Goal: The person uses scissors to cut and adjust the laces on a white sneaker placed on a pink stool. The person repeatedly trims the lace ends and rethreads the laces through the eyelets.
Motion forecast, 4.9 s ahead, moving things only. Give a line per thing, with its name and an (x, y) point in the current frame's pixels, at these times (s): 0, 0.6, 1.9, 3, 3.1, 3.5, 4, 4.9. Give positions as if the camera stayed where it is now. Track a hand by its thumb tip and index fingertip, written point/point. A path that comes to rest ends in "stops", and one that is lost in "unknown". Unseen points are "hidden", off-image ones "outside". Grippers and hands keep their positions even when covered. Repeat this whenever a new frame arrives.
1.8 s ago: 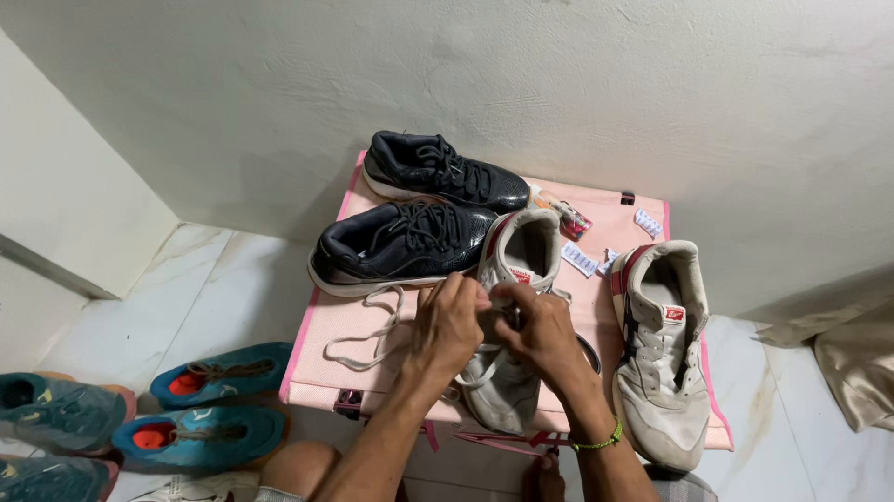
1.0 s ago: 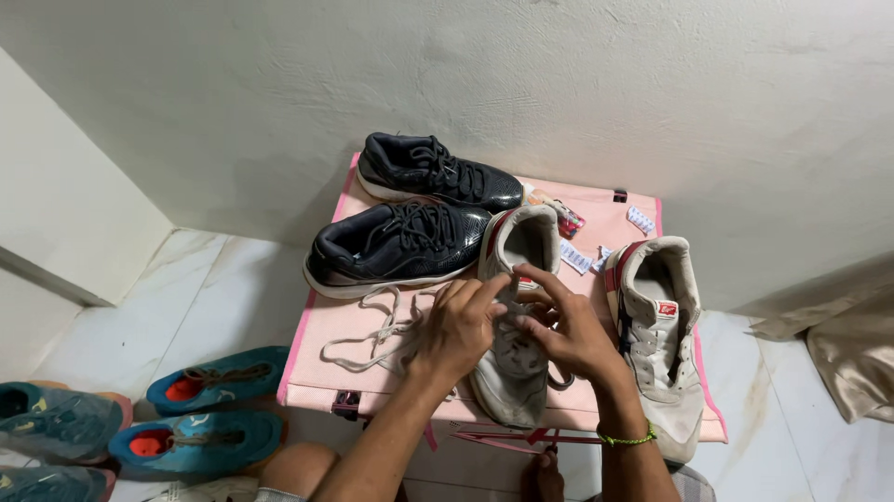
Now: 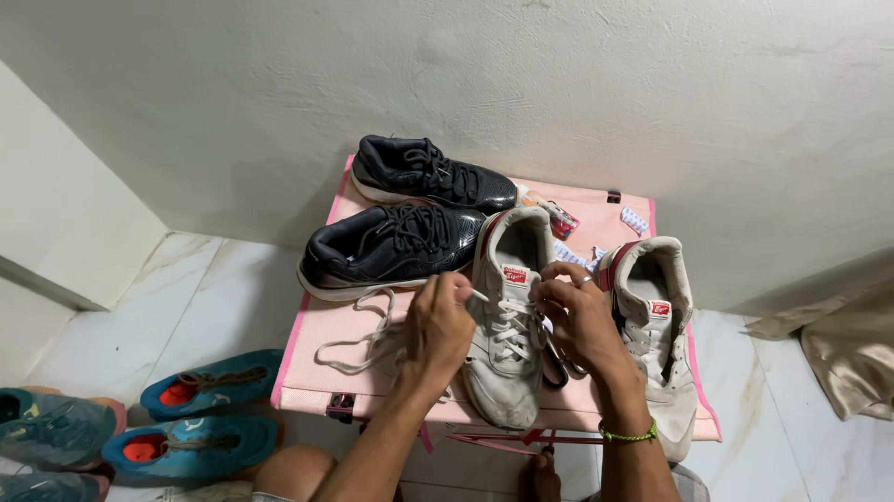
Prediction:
white sneaker lace: (508, 321) (505, 320) (505, 321) (498, 322) (497, 322) (509, 321) (507, 300) (500, 307)
left hand: (468, 287)/(464, 293) (477, 291)/(472, 287) (482, 295)/(473, 295) (477, 282)/(490, 300) (483, 301)/(499, 299) (497, 291)/(481, 306) (478, 272)/(471, 293) (475, 285)/(448, 286)
right hand: (544, 300)/(532, 298) (539, 299)/(535, 302) (528, 316)/(540, 273) (538, 304)/(536, 295) (527, 316)/(527, 307) (549, 322)/(544, 329) (556, 312)/(555, 302) (558, 314)/(549, 306)

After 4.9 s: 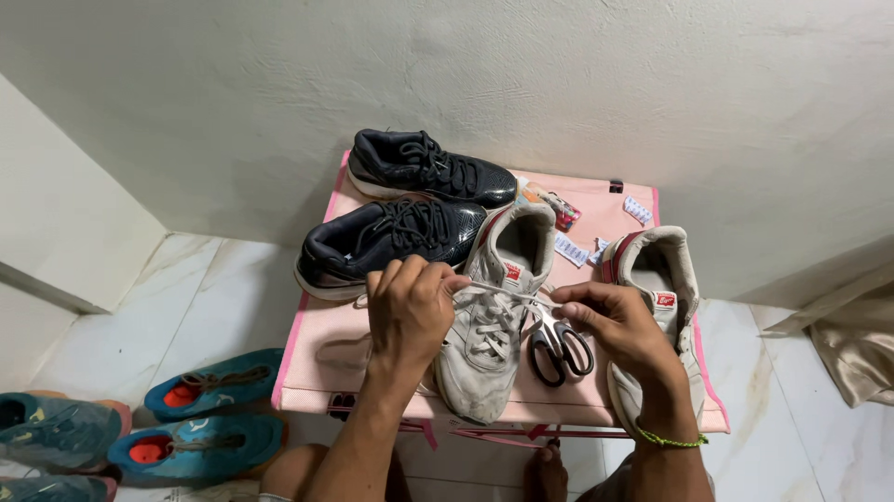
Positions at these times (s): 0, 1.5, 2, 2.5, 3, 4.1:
white sneaker lace: (500, 303) (513, 307) (512, 308) (523, 308) (530, 301) (526, 301)
left hand: (474, 281)/(447, 283) (535, 322)/(520, 267) (515, 298)/(512, 294) (522, 298)/(522, 295) (522, 298)/(521, 298) (514, 294)/(515, 293)
right hand: (560, 308)/(551, 300) (521, 307)/(521, 298) (523, 314)/(528, 282) (537, 292)/(529, 310) (548, 295)/(542, 270) (548, 295)/(547, 271)

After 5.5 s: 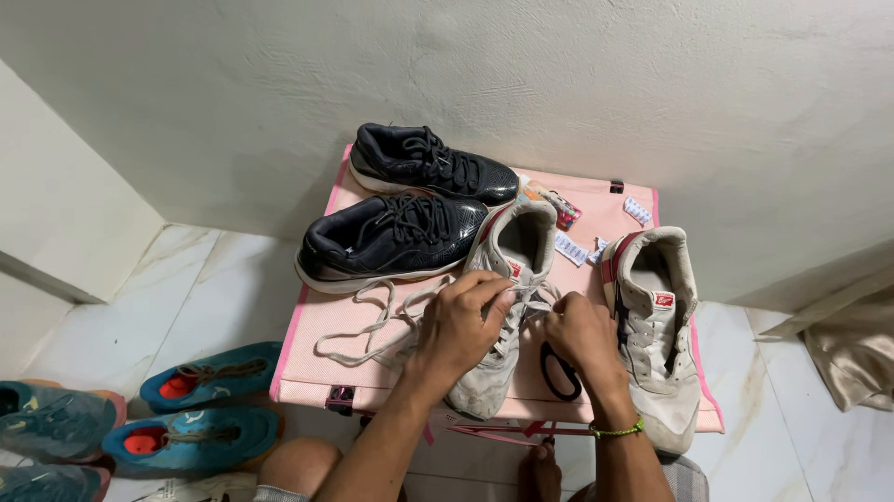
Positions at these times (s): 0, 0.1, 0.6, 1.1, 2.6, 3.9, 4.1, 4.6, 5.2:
black-handled scissors: (557, 351) (571, 354) (564, 301) (576, 290) (545, 326) (537, 321) (538, 320) (540, 317) (535, 325)
white sneaker lace: (520, 297) (521, 297) (520, 303) (516, 309) (496, 314) stops
left hand: (510, 292)/(513, 283) (512, 294)/(515, 283) (516, 302)/(516, 296) (507, 279)/(505, 292) (471, 259)/(476, 276) (480, 270)/(471, 285) (488, 273)/(473, 237) (494, 272)/(491, 292) (482, 273)/(470, 308)
right hand: (553, 316)/(558, 312) (565, 321)/(565, 326) (529, 287)/(539, 264) (560, 271)/(570, 268) (552, 361)/(528, 325) (545, 365)/(525, 337) (549, 363)/(527, 362) (591, 347)/(543, 381) (594, 346)/(555, 382)

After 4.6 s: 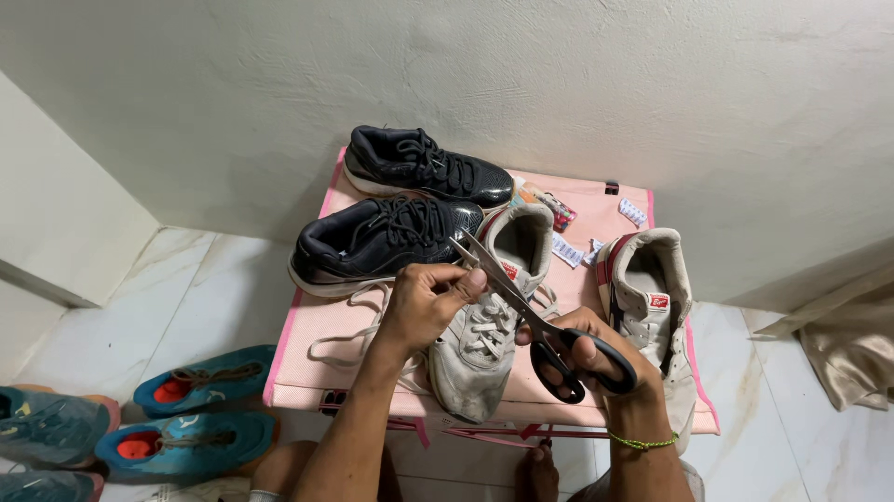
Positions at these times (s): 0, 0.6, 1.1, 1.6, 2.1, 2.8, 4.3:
black-handled scissors: (532, 317) (529, 324) (545, 287) (567, 259) (601, 260) (554, 265) (473, 265)
white sneaker lace: (489, 317) (487, 316) (495, 321) (497, 322) (505, 317) (501, 316) (528, 297)
left hand: (488, 272)/(486, 292) (476, 273)/(464, 308) (495, 284)/(514, 291) (496, 294)/(495, 241) (496, 308)/(503, 269) (515, 301)/(510, 298) (486, 269)/(499, 262)
right hand: (584, 347)/(537, 381) (588, 346)/(549, 381) (595, 319)/(513, 320) (518, 292)/(549, 255) (558, 281)/(591, 253) (516, 304)/(540, 264) (486, 347)/(477, 281)

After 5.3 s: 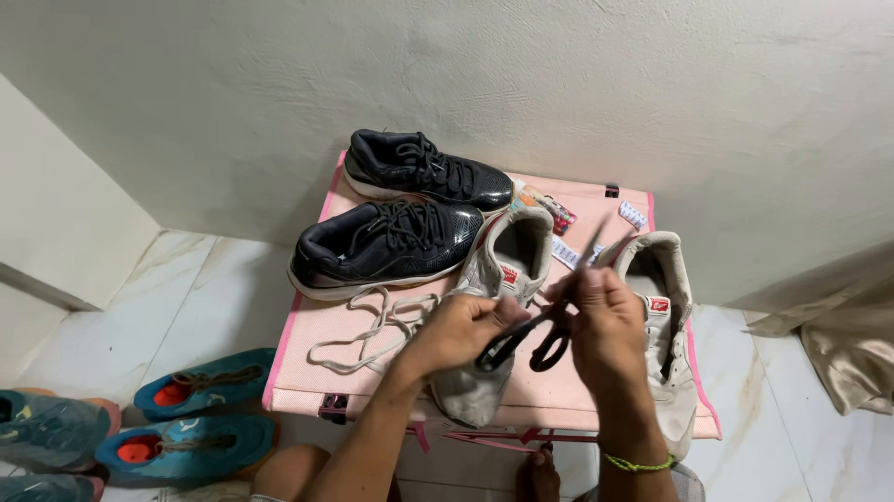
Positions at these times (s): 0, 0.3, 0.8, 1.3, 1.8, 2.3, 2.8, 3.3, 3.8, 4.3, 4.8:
black-handled scissors: (563, 300) (590, 296) (545, 277) (524, 250) (447, 275) (444, 277) (435, 273) (437, 280) (437, 290) (434, 304) (448, 308)
left hand: (528, 299)/(524, 350) (502, 294)/(517, 284) (539, 320)/(536, 317) (524, 307)/(522, 295) (499, 264)/(526, 299) (479, 271)/(493, 267) (494, 280)/(489, 284) (491, 280)/(482, 286) (497, 288)/(484, 289) (500, 287)/(486, 288) (505, 290)/(500, 295)
right hand: (590, 271)/(566, 283) (643, 270)/(616, 271) (592, 274)/(597, 295) (571, 276)/(560, 287) (491, 325)/(491, 284) (527, 310)/(527, 286) (523, 299)/(522, 282) (523, 301)/(525, 287) (531, 292)/(536, 279) stops

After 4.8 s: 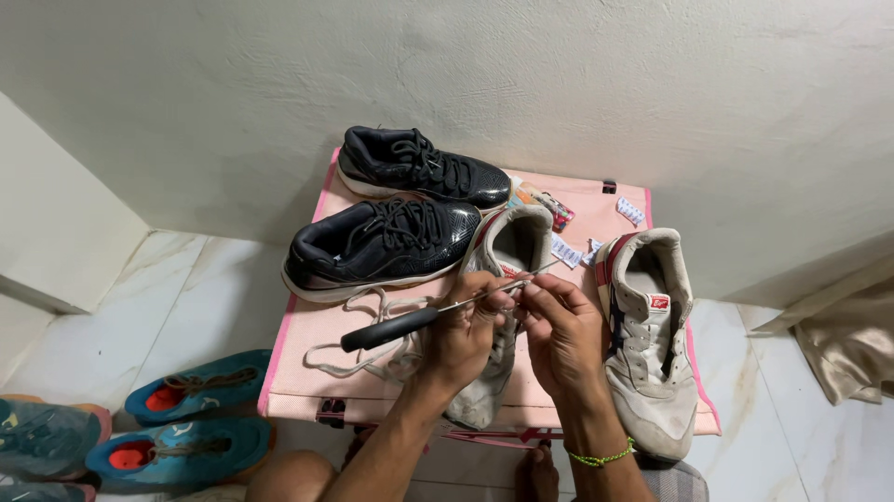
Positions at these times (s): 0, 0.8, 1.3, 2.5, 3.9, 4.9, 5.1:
black-handled scissors: (446, 310) (441, 295) (463, 295) (467, 295) (431, 292) stops
left hand: (504, 290)/(498, 296) (500, 282)/(494, 289) (514, 291)/(511, 297) (520, 292)/(511, 297) (490, 282)/(497, 299) stops
right hand: (531, 287)/(538, 278) (532, 292)/(538, 276) (533, 295)/(530, 280) (529, 303)/(530, 284) (514, 300)/(516, 274) (511, 297)/(511, 293) (513, 297)/(512, 297)

